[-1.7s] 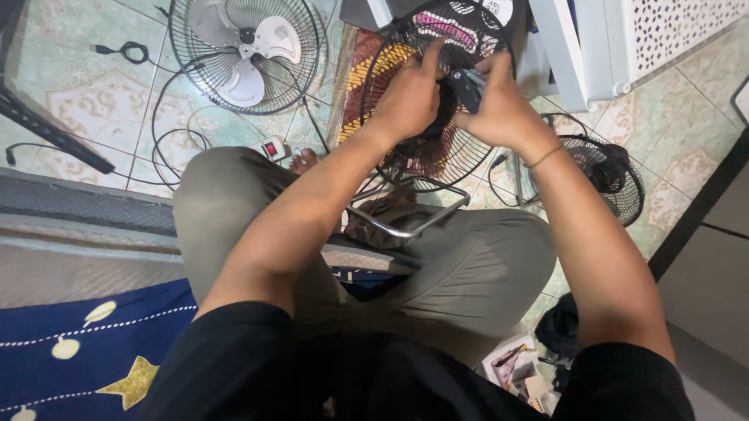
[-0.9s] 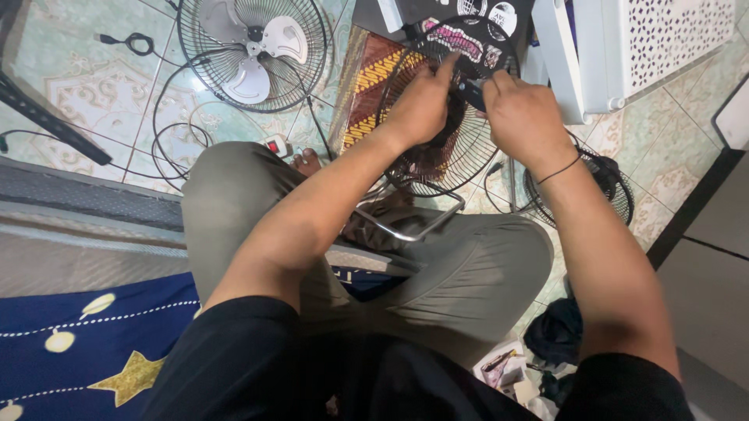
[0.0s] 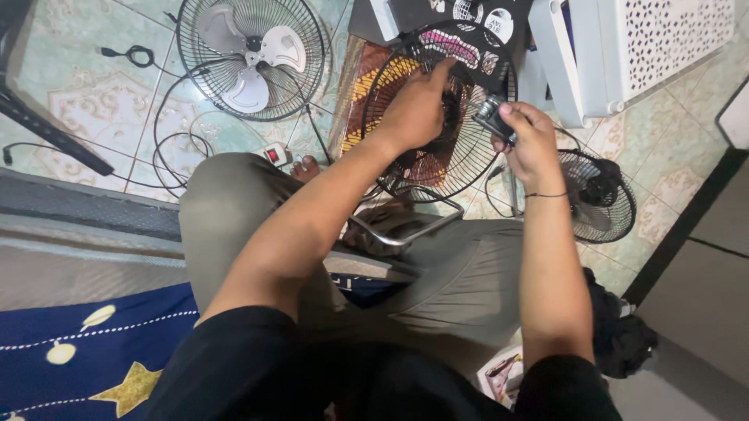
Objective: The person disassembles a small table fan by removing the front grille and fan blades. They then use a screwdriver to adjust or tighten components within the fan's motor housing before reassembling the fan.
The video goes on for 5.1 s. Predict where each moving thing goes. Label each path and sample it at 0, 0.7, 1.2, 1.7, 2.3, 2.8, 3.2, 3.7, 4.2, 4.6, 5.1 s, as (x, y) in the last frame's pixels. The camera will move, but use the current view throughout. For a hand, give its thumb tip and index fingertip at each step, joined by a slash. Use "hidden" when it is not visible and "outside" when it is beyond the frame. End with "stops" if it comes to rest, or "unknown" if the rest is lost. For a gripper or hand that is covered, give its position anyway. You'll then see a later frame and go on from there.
folding multi-tool screwdriver: (495, 119) (476, 109) (473, 108) (479, 108) (462, 114) (460, 120) (454, 110) (458, 84) (466, 89) (469, 96) (463, 110)
left hand: (434, 108)/(451, 56) (434, 108)/(449, 57) (434, 107)/(448, 57) (433, 106)/(447, 57) (430, 108)/(445, 58) (428, 108)/(444, 59) (439, 125)/(448, 62) (430, 115)/(446, 68) (433, 106)/(444, 76) (429, 102)/(445, 80) (432, 102)/(448, 70)
right hand: (502, 109)/(497, 113) (483, 98)/(480, 108) (479, 100)/(476, 107) (463, 121)/(483, 93) (450, 118)/(481, 85) (447, 150)/(454, 94) (435, 138)/(454, 84) (425, 92)/(472, 76) (490, 36)/(484, 75) (470, 90)/(497, 62) (441, 118)/(474, 98)

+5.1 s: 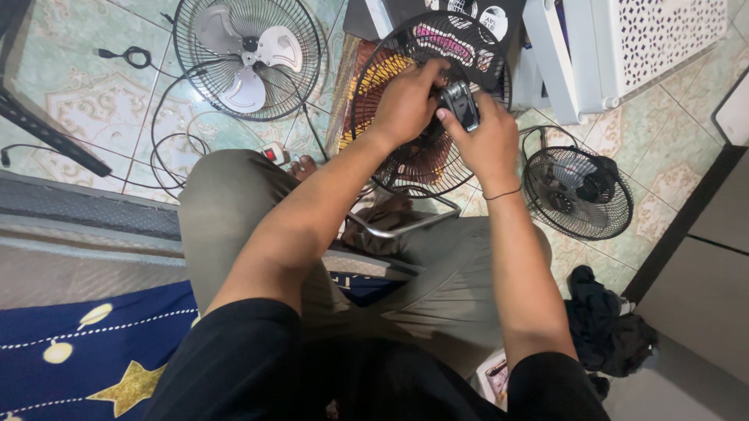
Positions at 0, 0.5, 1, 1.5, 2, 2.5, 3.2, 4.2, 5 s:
folding multi-tool screwdriver: (460, 105) (446, 111) (443, 107) (496, 123) (490, 126) (499, 112) (471, 98) (465, 86) (448, 82)
left hand: (430, 98)/(444, 66) (432, 92)/(442, 57) (419, 96)/(446, 69) (466, 110)/(476, 76) (480, 105)/(481, 100) (432, 84)/(453, 65) (416, 96)/(448, 49) stops
right hand: (438, 114)/(471, 94) (428, 136)/(459, 74) (427, 133)/(461, 81) (509, 127)/(501, 88) (479, 129)/(482, 113) (484, 113)/(490, 102) (476, 107)/(469, 98) (460, 111)/(457, 97) (458, 103)/(456, 97)

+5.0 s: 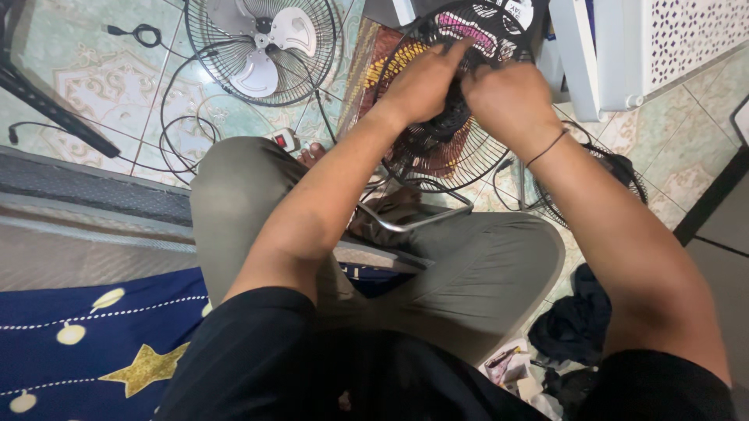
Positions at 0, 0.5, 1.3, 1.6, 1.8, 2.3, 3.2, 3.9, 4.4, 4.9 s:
folding multi-tool screwdriver: (473, 72) (489, 84) (471, 71) (475, 81) (471, 91) (482, 71) (492, 85) (479, 93) (478, 78) (489, 89)
left hand: (437, 89)/(471, 37) (438, 87)/(466, 36) (436, 88)/(465, 36) (445, 88)/(465, 31) (436, 86)/(463, 28) (442, 84)/(464, 30) (444, 88)/(467, 38) (440, 88)/(466, 42) (439, 87)/(462, 24) (440, 86)/(461, 24)
right hand: (482, 95)/(480, 88) (487, 104)/(492, 78) (476, 99)/(483, 84) (472, 97)/(490, 62) (481, 110)/(480, 63) (464, 80)/(503, 87) (495, 109)/(505, 80) (474, 110)/(488, 78) (474, 95)/(482, 72) (488, 107)/(496, 67)

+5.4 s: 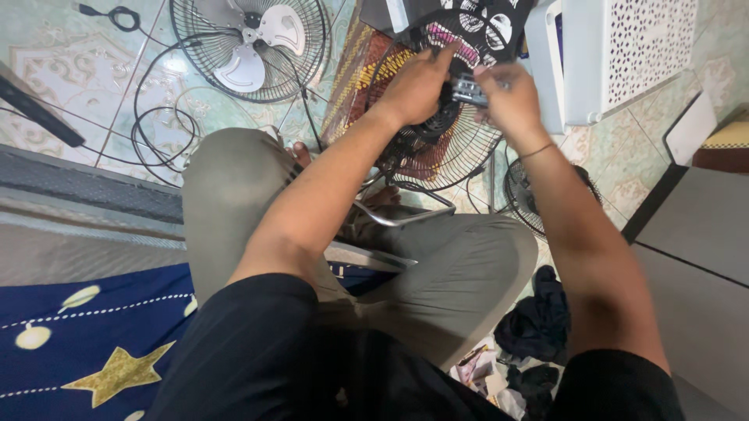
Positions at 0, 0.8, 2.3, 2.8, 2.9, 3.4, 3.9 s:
right hand: (476, 70)/(483, 78) (460, 99)/(473, 103) (484, 98)/(466, 72) (467, 114)/(480, 68) (476, 112)/(473, 74) (466, 103)/(485, 71) (479, 108)/(474, 91)

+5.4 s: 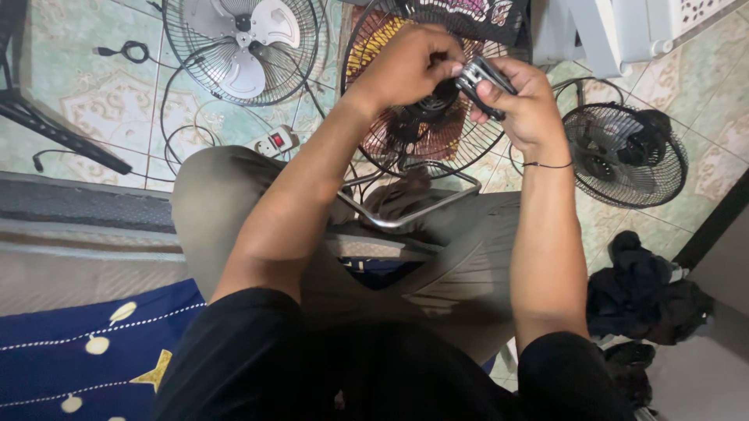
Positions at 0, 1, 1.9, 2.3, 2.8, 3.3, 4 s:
folding multi-tool screwdriver: (485, 87) (495, 62) (464, 57) (459, 46) (442, 55) (444, 45) (488, 72)
left hand: (458, 67)/(459, 59) (418, 58)/(440, 29) (420, 57)/(434, 28) (415, 57)/(431, 13) (419, 64)/outside (421, 62)/outside (444, 73)/(471, 34)
right hand: (482, 83)/(475, 70) (483, 70)/(492, 45) (465, 78)/(467, 51) (446, 51)/(461, 26) (448, 74)/(464, 47) (451, 76)/(450, 43) (483, 76)/(484, 63)

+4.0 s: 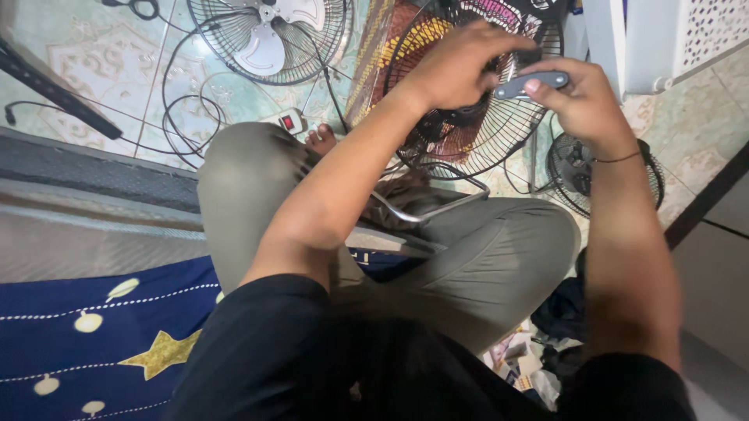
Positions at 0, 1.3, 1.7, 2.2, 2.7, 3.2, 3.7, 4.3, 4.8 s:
folding multi-tool screwdriver: (530, 84) (519, 73) (520, 77) (513, 81) (511, 71) (509, 80) (490, 96) (521, 77) (509, 72)
left hand: (488, 80)/(525, 45) (469, 58)/(504, 11) (465, 59)/(498, 10) (465, 59)/(494, 12) (463, 59)/(494, 9) (463, 61)/(494, 3) (464, 62)/outside (460, 65)/(506, 1) (460, 63)/outside
right hand: (527, 88)/(526, 75) (522, 88)/(534, 68) (525, 91)/(531, 70) (532, 96)/(528, 73) (529, 87)/(516, 74) (511, 98)/(517, 52) (506, 86)/(515, 59) (519, 91)/(525, 56) (533, 89)/(510, 75)

